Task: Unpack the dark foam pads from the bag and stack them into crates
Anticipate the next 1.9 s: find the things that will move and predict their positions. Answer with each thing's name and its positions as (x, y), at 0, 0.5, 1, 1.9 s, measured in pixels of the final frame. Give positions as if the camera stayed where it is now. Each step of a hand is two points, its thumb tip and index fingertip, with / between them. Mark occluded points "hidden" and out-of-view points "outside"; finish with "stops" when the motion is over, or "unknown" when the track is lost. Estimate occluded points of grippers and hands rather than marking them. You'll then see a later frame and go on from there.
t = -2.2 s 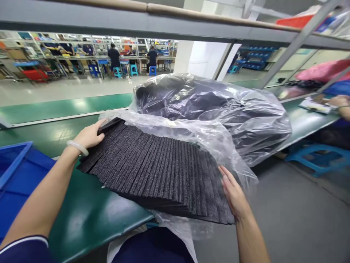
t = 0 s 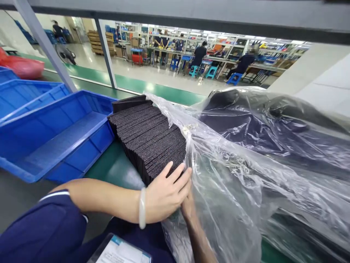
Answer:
large clear plastic bag of foam pads: hidden hidden (325, 204) (308, 186)
long stack of dark foam pads: (148, 137) (155, 132) (154, 133) (152, 128)
left hand: (183, 199)/(190, 179) (158, 166)/(171, 159) (149, 158)/(162, 149) (152, 166)/(166, 159)

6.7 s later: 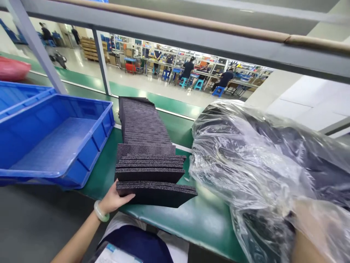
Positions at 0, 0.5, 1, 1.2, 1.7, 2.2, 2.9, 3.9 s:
large clear plastic bag of foam pads: hidden (259, 165) (262, 169) (216, 142) stops
small stack of dark foam pads: (153, 179) (155, 180) (152, 180) (153, 181) (166, 176) (153, 175) (146, 155) (144, 172)
left hand: (135, 193)/(133, 182) (134, 193)/(133, 185) (130, 194)/(129, 190) (130, 194)/(130, 187) (129, 193)/(127, 170) (116, 187)/(107, 172) (128, 175)/(104, 150) unknown

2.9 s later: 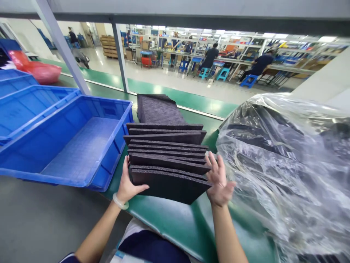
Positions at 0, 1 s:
small stack of dark foam pads: (168, 164) (171, 193)
right hand: (236, 178)/(217, 151) (184, 188)/(181, 156)

